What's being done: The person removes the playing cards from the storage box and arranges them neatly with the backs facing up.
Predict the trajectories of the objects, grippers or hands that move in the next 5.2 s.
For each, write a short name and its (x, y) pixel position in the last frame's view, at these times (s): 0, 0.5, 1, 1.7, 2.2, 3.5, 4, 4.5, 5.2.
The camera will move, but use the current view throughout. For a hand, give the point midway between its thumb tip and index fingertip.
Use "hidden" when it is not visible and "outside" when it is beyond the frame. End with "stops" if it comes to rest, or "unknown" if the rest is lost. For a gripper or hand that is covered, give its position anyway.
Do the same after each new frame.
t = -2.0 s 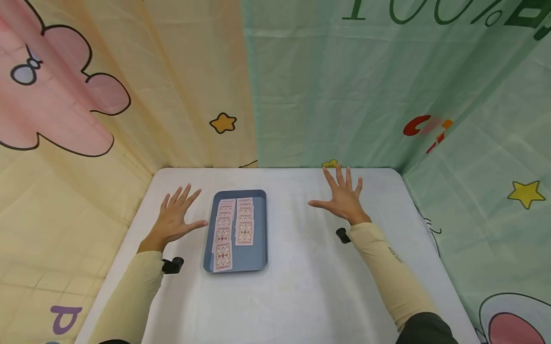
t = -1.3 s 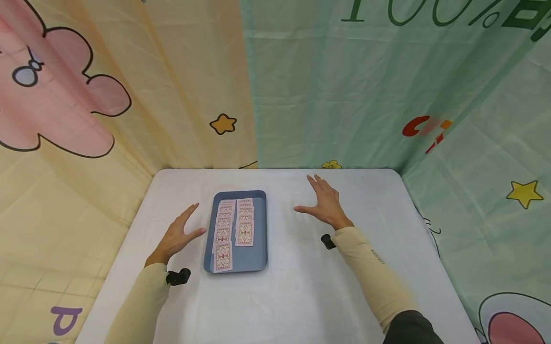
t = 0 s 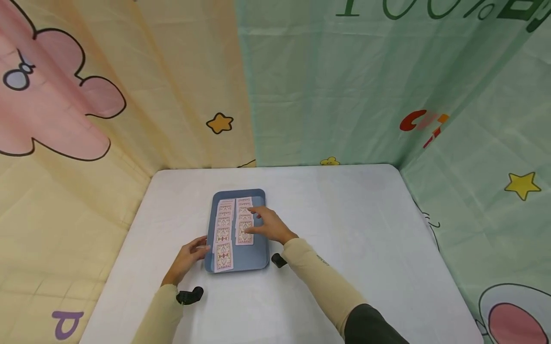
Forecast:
right hand: (243, 221) (230, 231) (225, 237) (223, 244) (221, 247) (221, 252) (221, 252) (220, 250) (219, 246)

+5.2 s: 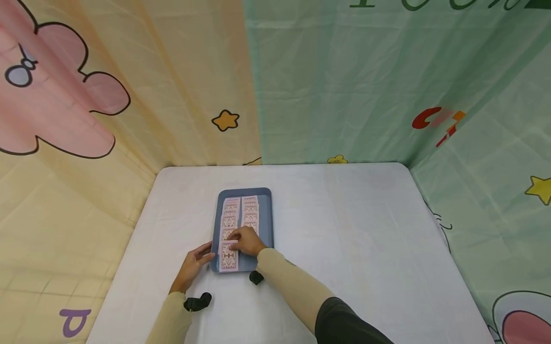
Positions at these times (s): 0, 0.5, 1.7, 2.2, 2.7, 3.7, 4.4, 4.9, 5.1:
pink-backed playing card: (229, 256) (236, 245) (285, 202) stops
right hand: (225, 246) (232, 233) (282, 192) (285, 196) (287, 195) (291, 192) (277, 193) (249, 205) (241, 212)

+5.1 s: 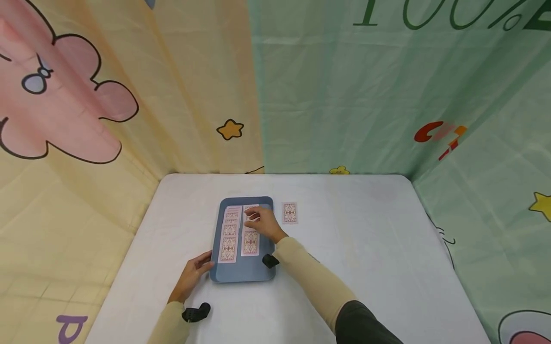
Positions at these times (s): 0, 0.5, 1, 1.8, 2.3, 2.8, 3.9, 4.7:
pink-backed playing card: (227, 249) (227, 249) (227, 249) (227, 250) (226, 250) (227, 251) (225, 252) (235, 240)
right hand: (242, 219) (228, 235) (225, 239) (226, 243) (226, 246) (226, 245) (221, 244) (231, 229)

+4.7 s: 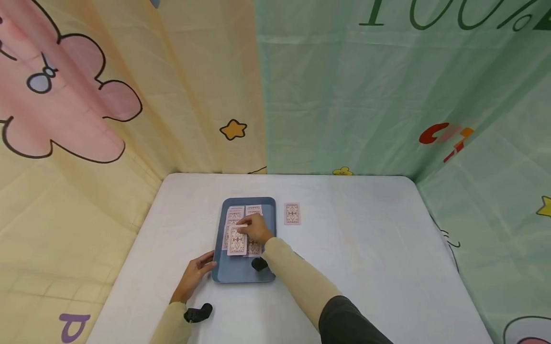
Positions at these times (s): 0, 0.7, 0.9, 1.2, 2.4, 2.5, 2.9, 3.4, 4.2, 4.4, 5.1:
pink-backed playing card: (238, 241) (276, 216) (288, 213) (303, 213) (313, 213) stops
right hand: (233, 229) (274, 205) (286, 203) (301, 202) (311, 203) (311, 203) (312, 201) (310, 201) (260, 213) (244, 222) (231, 230)

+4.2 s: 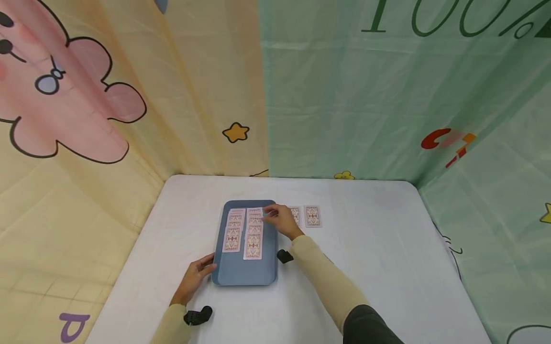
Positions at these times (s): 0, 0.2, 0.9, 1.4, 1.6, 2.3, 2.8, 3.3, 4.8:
pink-backed playing card: (232, 239) (232, 239) (232, 239) (232, 239) (231, 239) (231, 241) (231, 243) (230, 242) (273, 218)
right hand: (261, 216) (245, 224) (231, 232) (231, 232) (231, 233) (230, 235) (229, 236) (229, 233) (272, 206)

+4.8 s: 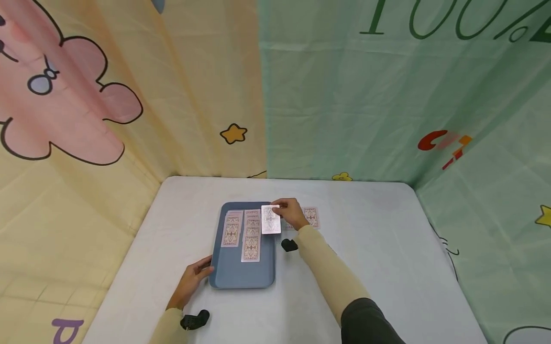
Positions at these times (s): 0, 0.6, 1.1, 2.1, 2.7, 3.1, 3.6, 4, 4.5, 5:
pink-backed playing card: (271, 220) (312, 216) (327, 217) stops
right hand: (270, 208) (311, 203) (326, 206) (329, 207) (333, 205) (317, 200) (276, 205) (249, 215) (232, 228) (229, 228)

